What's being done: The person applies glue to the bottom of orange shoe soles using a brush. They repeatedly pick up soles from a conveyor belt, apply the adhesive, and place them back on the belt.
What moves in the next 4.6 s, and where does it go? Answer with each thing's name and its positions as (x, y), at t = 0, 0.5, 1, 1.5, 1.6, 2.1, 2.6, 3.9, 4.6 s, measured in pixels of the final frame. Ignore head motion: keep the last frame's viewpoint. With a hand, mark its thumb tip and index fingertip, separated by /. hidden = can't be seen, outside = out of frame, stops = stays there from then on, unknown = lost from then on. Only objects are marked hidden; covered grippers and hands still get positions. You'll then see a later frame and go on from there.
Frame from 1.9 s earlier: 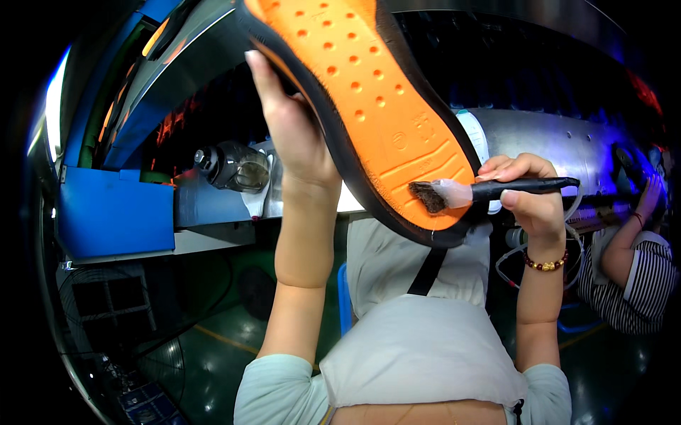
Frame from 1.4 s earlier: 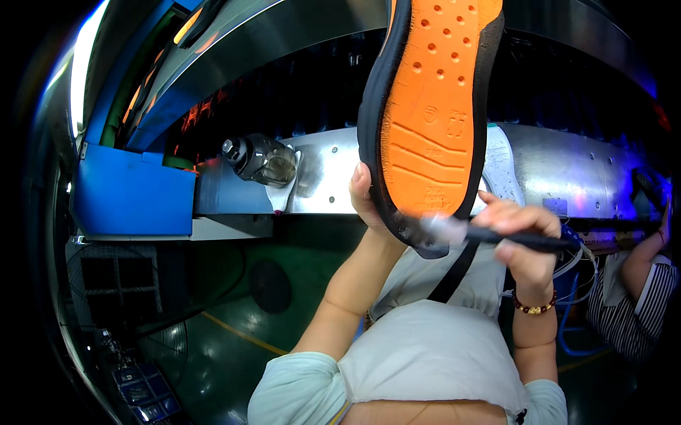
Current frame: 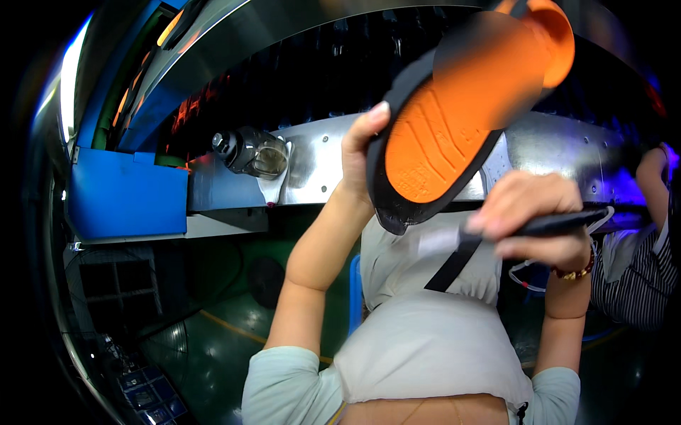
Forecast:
black-handled glue brush: (500, 231) (513, 244) (513, 216) (490, 169) (491, 158) (485, 227) (485, 185) (500, 210) (497, 214)
orange and black shoe sole: (468, 106) (462, 198) (444, 187) (441, 172) (438, 171) (404, 156) (420, 151) (429, 132) (395, 125)
left hand: (382, 106)/(422, 101) (415, 156)/(433, 175) (378, 154)/(408, 163) (388, 133)/(448, 130) (387, 131)/(447, 128) (338, 136)/(396, 110) (336, 137)/(403, 103) (425, 151)/(440, 131) (324, 149)/(376, 93)
right hand: (495, 256)/(494, 236) (501, 253)/(494, 246) (505, 229)/(501, 220) (486, 173)/(482, 161) (485, 162)/(481, 150) (477, 236)/(473, 224) (486, 196)/(482, 179) (506, 218)/(504, 202) (500, 230)/(499, 208)

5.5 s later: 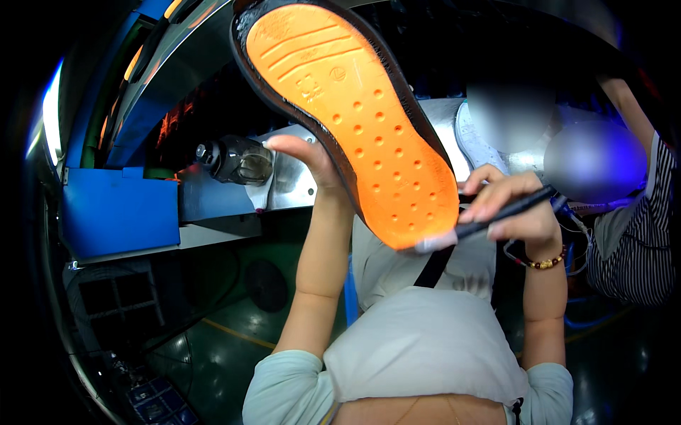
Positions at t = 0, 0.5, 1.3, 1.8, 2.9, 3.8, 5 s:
black-handled glue brush: (479, 225) (460, 231) (500, 215) (525, 221) (504, 154) (556, 197) (539, 185)
orange and black shoe sole: (356, 122) (432, 118) (458, 185) (439, 188) (445, 164) outside outside
left hand: (270, 143)/(342, 75) (290, 174)/(400, 146) (373, 146)/(423, 169) (322, 163)/(384, 179) (355, 161)/(409, 167) unknown
right hand: (483, 235)/(477, 216) (464, 249)/(458, 230) (495, 232)/(485, 224) (523, 233)/(515, 222) (503, 158)/(498, 147) (564, 207)/(565, 199) (547, 187)/(546, 181)

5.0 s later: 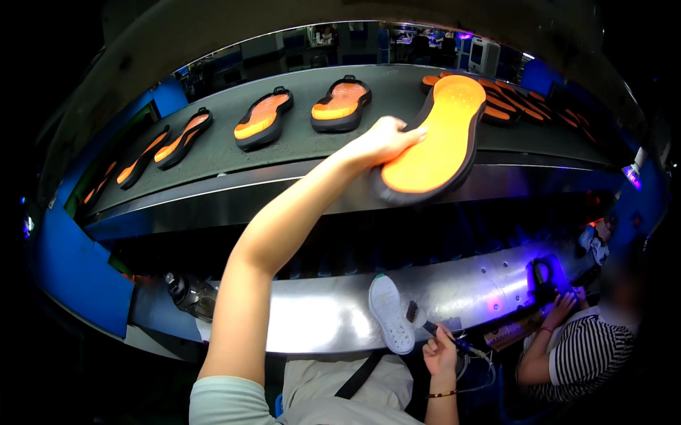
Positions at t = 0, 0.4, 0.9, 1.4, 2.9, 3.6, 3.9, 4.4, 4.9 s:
black-handled glue brush: (433, 329) (431, 328) (433, 320) (428, 319) (411, 320) (360, 302) (343, 291) (343, 326) (336, 334)
orange and black shoe sole: (436, 138) (352, 306) (329, 357) (322, 353) (288, 343) (331, 332) (335, 331) (316, 334) (314, 329)
left hand: (425, 134)/(411, 145) (329, 316)/(340, 322) (327, 376)/(320, 367) (302, 359)/(310, 368) (260, 359)/(292, 334) (289, 309)/(338, 301) (291, 310)/(335, 294) (270, 312)/(312, 294) (261, 311)/(307, 288)
right hand: (440, 329)/(439, 325) (438, 328)/(438, 325) (443, 324)/(443, 320) (438, 323)/(435, 316) (415, 325)/(415, 314) (359, 304)/(358, 295) (334, 295)/(334, 286) (339, 331)/(335, 323) (334, 341)/(328, 331)

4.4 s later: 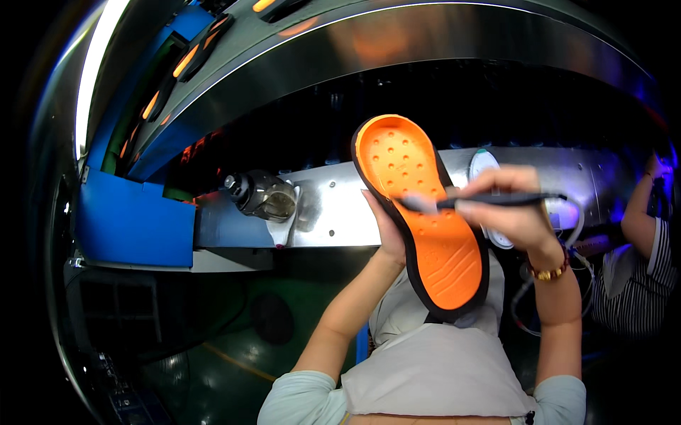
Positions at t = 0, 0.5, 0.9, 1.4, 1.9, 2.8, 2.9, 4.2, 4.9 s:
black-handled glue brush: (468, 201) (460, 212) (475, 254) (482, 247) (498, 235) (480, 242) (484, 238) (521, 259) (489, 189)
orange and black shoe sole: (421, 216) (421, 209) (386, 183) (370, 164) (367, 150) (422, 120) (424, 118) (460, 240) (452, 225)
left hand: (361, 192)/(414, 166) (351, 189)/(407, 158) (318, 180)/(383, 131) (292, 177)/(357, 114) (284, 149)/(344, 99) (349, 185)/(389, 151) (347, 182)/(386, 146) (402, 220)/(416, 228) (398, 190)/(457, 183)
right hand: (463, 209)/(457, 197) (458, 222)/(451, 208) (466, 267)/(458, 253) (481, 257)/(477, 241) (502, 245)/(499, 230) (481, 257)/(478, 238) (487, 253)/(484, 235) (516, 272)/(508, 262) (481, 198)/(479, 187)

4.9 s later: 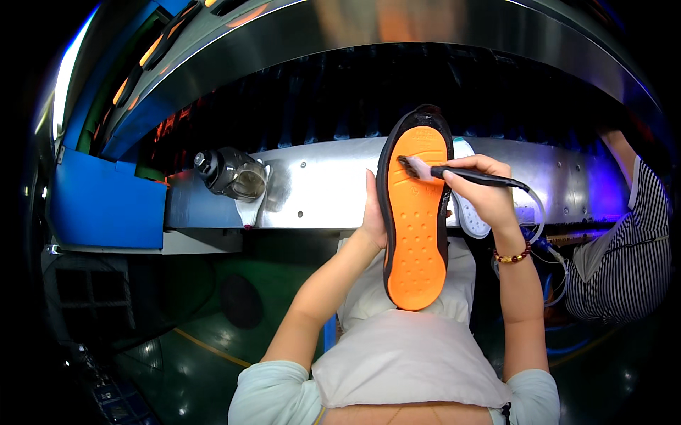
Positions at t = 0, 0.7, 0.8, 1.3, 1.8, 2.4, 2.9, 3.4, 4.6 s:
black-handled glue brush: (455, 173) (451, 201) (446, 241) (460, 221) (478, 258) (479, 233) (471, 212) (467, 211) (474, 211)
orange and black shoe sole: (417, 208) (423, 209) (410, 203) (370, 157) (355, 151) (370, 120) (419, 79) (426, 91) (444, 91)
left hand: (364, 171)/(424, 167) (365, 181)/(425, 175) (351, 179)/(411, 169) (302, 155)/(364, 108) (270, 153)/(339, 95) (284, 135)/(357, 86) (357, 184)/(406, 165) (371, 170)/(408, 161) (384, 170)/(416, 161)
right hand: (447, 182)/(445, 171) (448, 205)/(444, 194) (439, 247)/(433, 237) (454, 233)/(454, 221) (475, 271)/(472, 260) (471, 249)/(467, 232) (470, 221)/(470, 203) (465, 221)/(466, 202) (473, 220)/(472, 203)

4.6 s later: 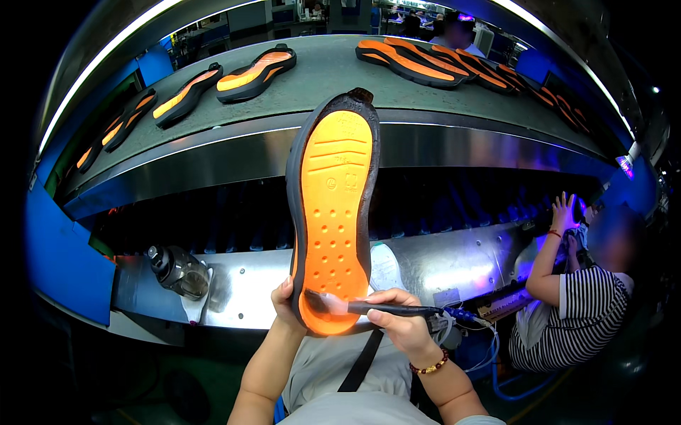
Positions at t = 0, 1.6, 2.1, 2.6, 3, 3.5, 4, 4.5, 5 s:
black-handled glue brush: (370, 308) (408, 347) (420, 341) (424, 331) (433, 312) (386, 289) (390, 244) (365, 305) (406, 303)
orange and black shoe sole: (335, 212) (364, 305) (352, 319) (344, 311) (340, 303) (358, 286) (342, 279) (337, 276) (345, 279)
left hand: (288, 282)/(313, 274) (334, 288)/(353, 302) (320, 300)/(335, 315) (278, 305)/(300, 314) (260, 296)/(285, 306) (331, 292)/(345, 296) (318, 284)/(333, 287) (311, 281)/(330, 279) (312, 288)/(331, 284)
right hand: (370, 315)/(367, 302) (397, 347)/(389, 343) (421, 345)/(413, 345) (423, 339)/(415, 337) (434, 320)/(428, 313) (365, 292)/(369, 301) (378, 236)/(379, 249) (360, 310)/(358, 296) (424, 291)/(408, 297)

